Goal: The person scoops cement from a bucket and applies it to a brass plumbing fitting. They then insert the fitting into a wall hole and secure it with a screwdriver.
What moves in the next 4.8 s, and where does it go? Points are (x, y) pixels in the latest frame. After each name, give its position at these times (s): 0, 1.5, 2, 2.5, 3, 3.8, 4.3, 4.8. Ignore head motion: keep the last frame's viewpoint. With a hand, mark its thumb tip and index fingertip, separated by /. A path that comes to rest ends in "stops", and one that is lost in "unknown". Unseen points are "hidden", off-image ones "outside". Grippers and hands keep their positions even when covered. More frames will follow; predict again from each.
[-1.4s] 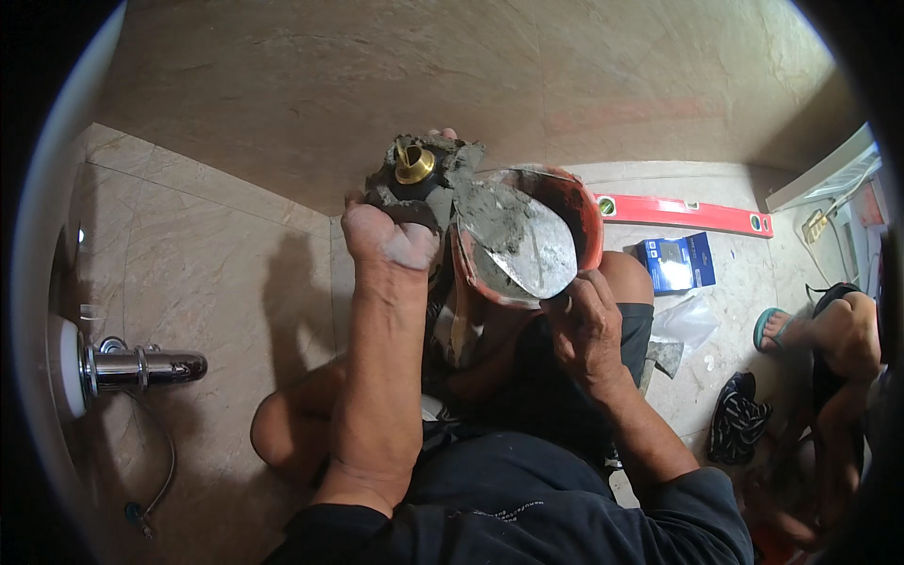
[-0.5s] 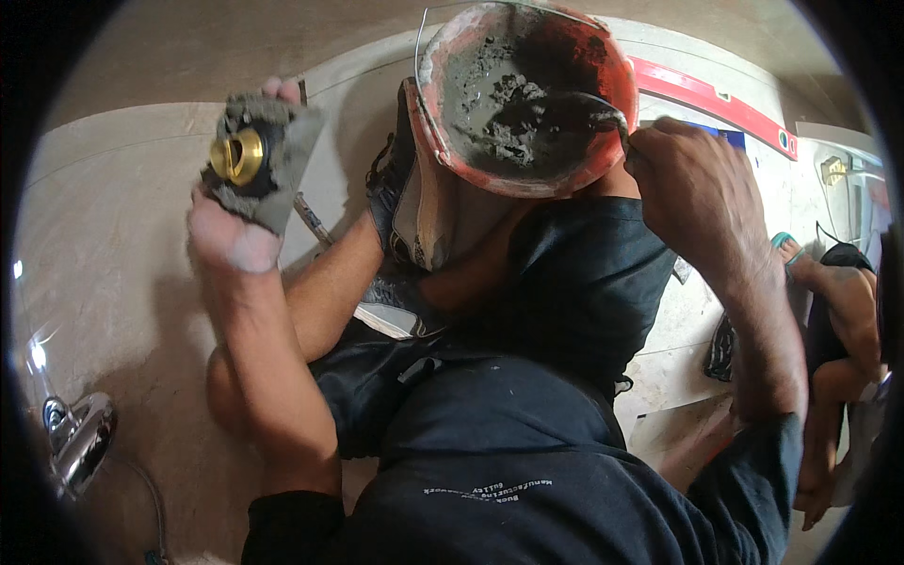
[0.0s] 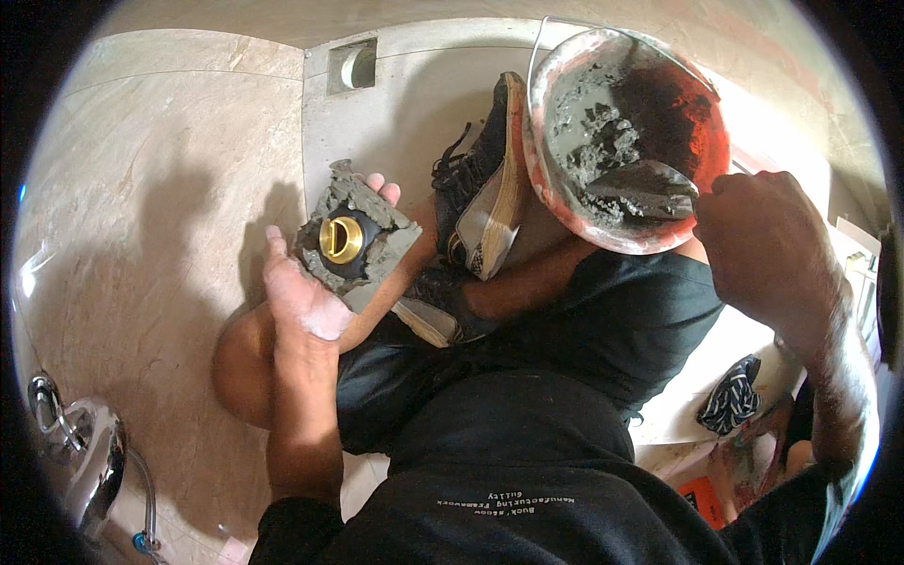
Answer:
square floor drain with brass core: (352, 237) (289, 220) (291, 219) (292, 218) (282, 223) (277, 212) (275, 212) (274, 231)
trowel with wooden handle: (657, 194) (387, 77) (361, 80) (379, 80) (471, 96) (664, 179) (663, 210) (484, 126)
left hand: (266, 219)/(357, 172) (222, 243)/(269, 172) (223, 244)/(265, 171) (225, 241)/(264, 170) (223, 237)/(262, 170) (222, 227)/(269, 170) (223, 226)/(264, 172) (216, 234)/(266, 178)
right hand: (728, 236)/(733, 235) (425, 120)/(432, 119) (399, 82)/(407, 76) (431, 67)/(434, 57) (473, 65)/(491, 68) (713, 225)/(710, 223) (719, 256)/(722, 253) (579, 201)/(574, 168)

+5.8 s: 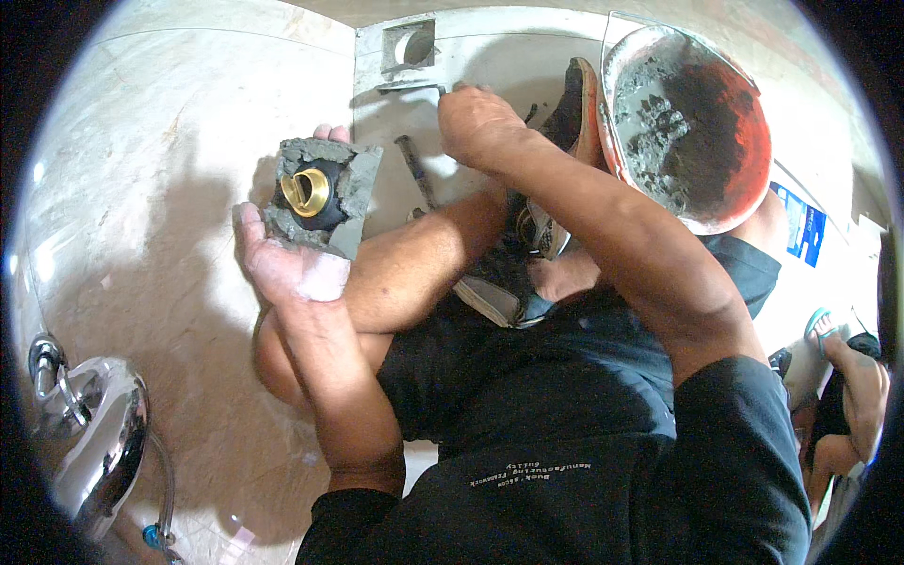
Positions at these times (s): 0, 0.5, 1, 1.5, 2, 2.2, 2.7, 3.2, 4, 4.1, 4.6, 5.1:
square floor drain with brass core: (319, 196) (314, 190) (315, 188) (314, 186) (317, 188) (316, 190) (326, 192) (325, 193) (314, 194) (317, 195) (301, 237) (311, 248)
trowel with wooden handle: (421, 86) (730, 108) (723, 160) (732, 162) (713, 139) stops
left hand: (240, 202)/(312, 134) (233, 190)/(308, 133) (239, 198)/(302, 140) (241, 193)/(307, 136) (244, 189)/(309, 136) (242, 193)/(308, 139) (247, 192)/(310, 137) (243, 196)/(310, 137) (241, 196)/(306, 137) (243, 194)/(310, 136) (218, 225)/(285, 160) (221, 241)/(283, 178)
right hand: (454, 127)/(458, 118) (777, 199)/(770, 177) (775, 198)/(776, 194) (782, 167)/(784, 156) (707, 147)/(685, 134) (667, 158)/(648, 149) (669, 172)/(658, 165) (671, 175)/(670, 172) (681, 126)/(675, 114) (668, 101)/(659, 105) (420, 58)/(414, 57) (385, 55)/(388, 45)

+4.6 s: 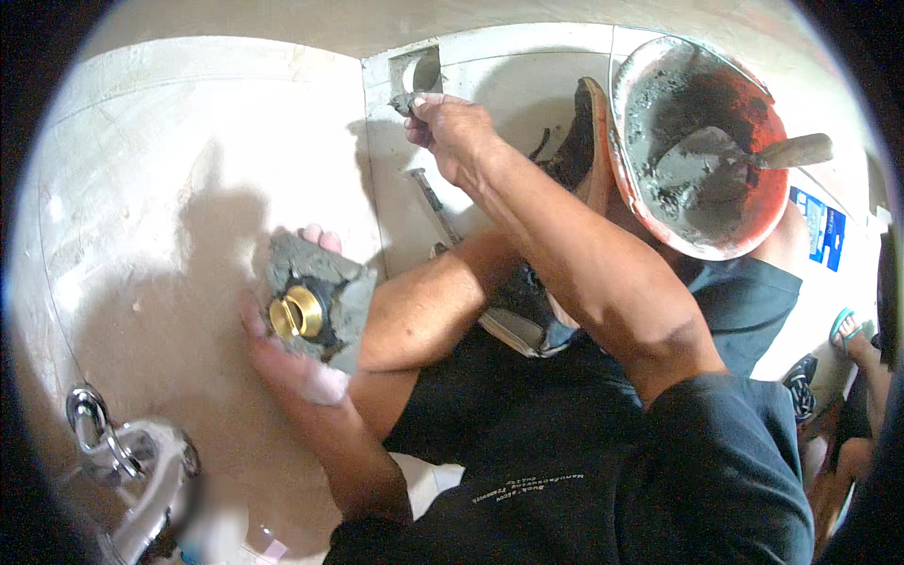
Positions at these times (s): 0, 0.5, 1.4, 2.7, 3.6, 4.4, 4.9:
square floor drain with brass core: (314, 305) (326, 311) (324, 309) (291, 290) (314, 282) (306, 294) (313, 308)
right hand: (414, 100)/(409, 100) (386, 92)/(388, 79) (366, 98)/(410, 76) (700, 189)/(692, 185) (692, 199)/(680, 195) (480, 114)/(495, 96) (418, 92)/(419, 96)

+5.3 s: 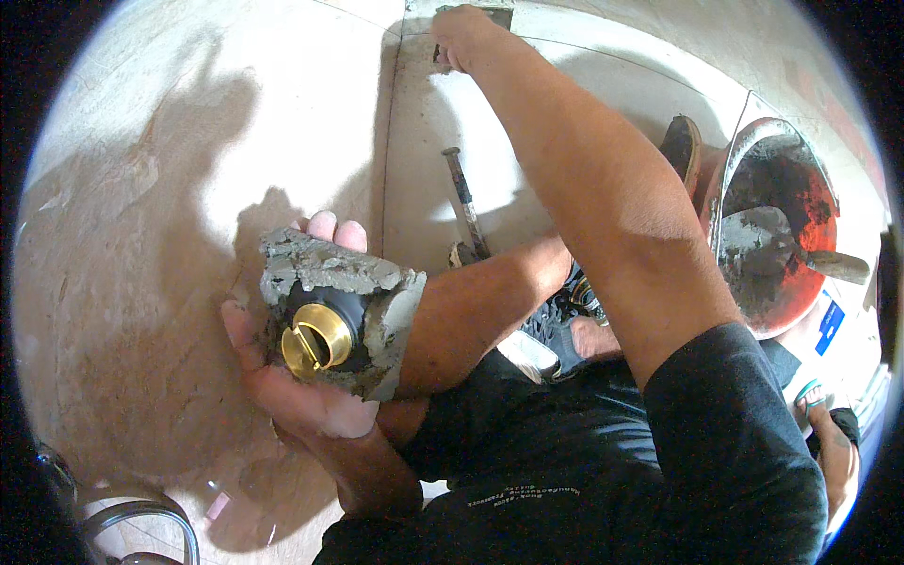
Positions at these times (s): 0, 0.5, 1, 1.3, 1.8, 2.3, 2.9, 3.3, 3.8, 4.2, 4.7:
square floor drain with brass core: (333, 319) (334, 319) (331, 318) (333, 315) (329, 323) (290, 302) (320, 266) (329, 269) (339, 278) (363, 304) (356, 286)
left hand: (220, 319)/(284, 228) (223, 317)/(283, 230) (225, 319)/(281, 232) (223, 314)/(286, 223) (229, 316)/(289, 229) (265, 309)/(270, 244) (235, 274)/(293, 197) (230, 278)/(301, 192) (236, 276)/(311, 193) (245, 293)/(335, 209) (241, 285)/(328, 203)
right hand: (442, 51)/(443, 48) (438, 44)/(444, 40) (427, 30)/(428, 38) (453, 42)/(461, 35) (431, 56)/(441, 37) (732, 140)/(713, 97) (740, 272)/(722, 263) (747, 273)/(732, 262) (755, 289)/(744, 289) (694, 72)/(666, 61) (512, 15)/(481, 18)

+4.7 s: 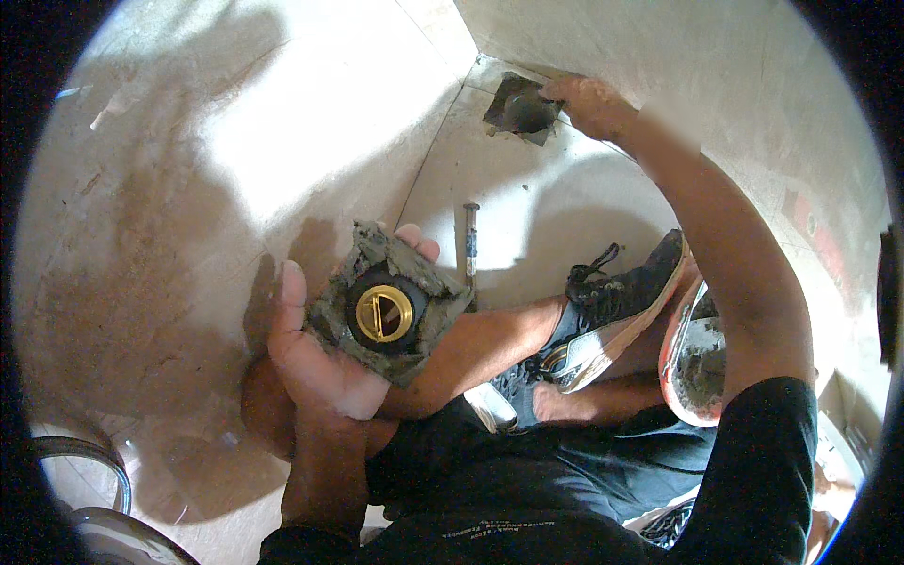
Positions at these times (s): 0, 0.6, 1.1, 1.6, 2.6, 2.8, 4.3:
square floor drain with brass core: (386, 305) (385, 306) (385, 305) (387, 302) (334, 262) (550, 292) (617, 407)
dark striped rag: (667, 525) (667, 525) (667, 525) (667, 525) (667, 525) (682, 506) (678, 490)
left hand: (276, 267)/(384, 224) (272, 268)/(381, 221) (275, 266)/(380, 220) (286, 258)/(391, 217) (346, 217)/(409, 182) (501, 223)/(611, 253) (403, 354)/(628, 287)
right hand: (571, 102)/(543, 94) (566, 110)/(555, 102) (580, 111)/(566, 104) (621, 101)/(610, 80) (728, 502)/(756, 490) (674, 521)/(682, 518) (649, 454)/(657, 493)

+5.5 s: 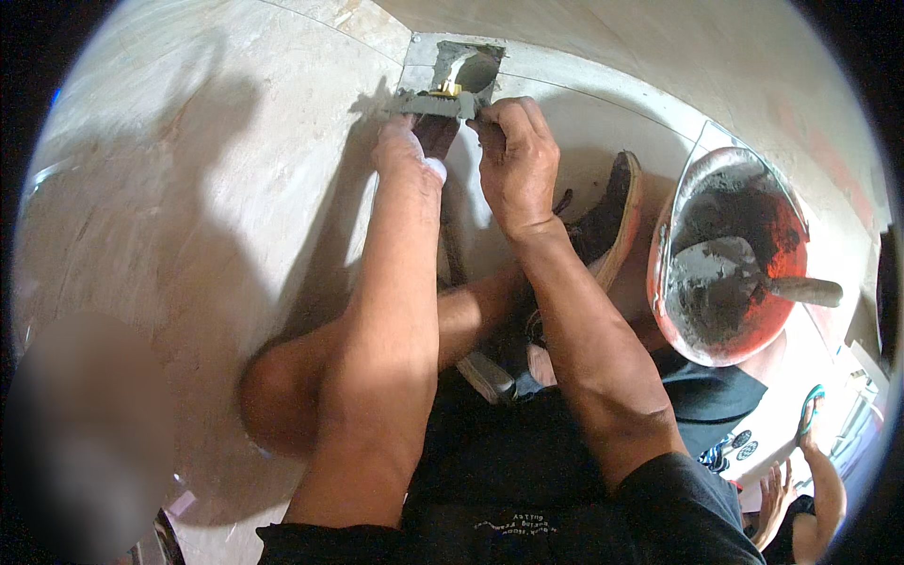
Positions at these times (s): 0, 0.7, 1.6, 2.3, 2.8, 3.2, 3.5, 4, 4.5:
square floor drain with brass core: (441, 99) (466, 71) (473, 77) (479, 77) (468, 76) (468, 75) (473, 72) (479, 83) (479, 83)
dark striped rag: (716, 455) (716, 455) (716, 455) (716, 455) (716, 455) (716, 455) (716, 455) (716, 455) (696, 482)
left hand: (409, 101)/(420, 93) (433, 84)/(427, 84) (433, 85)/(425, 85) (434, 92)/(432, 66) (433, 91)/(442, 62) (436, 93)/(441, 71) (437, 88)/(442, 62) (394, 66)/(378, 63) (723, 453)/(739, 415)
right hand: (487, 124)/(488, 119) (486, 67)/(495, 68) (495, 73)/(505, 77) (518, 66)/(530, 51) (509, 72)/(517, 51) (504, 71)/(512, 53) (509, 68)/(517, 53) (691, 433)/(698, 420) (722, 480)/(733, 468)

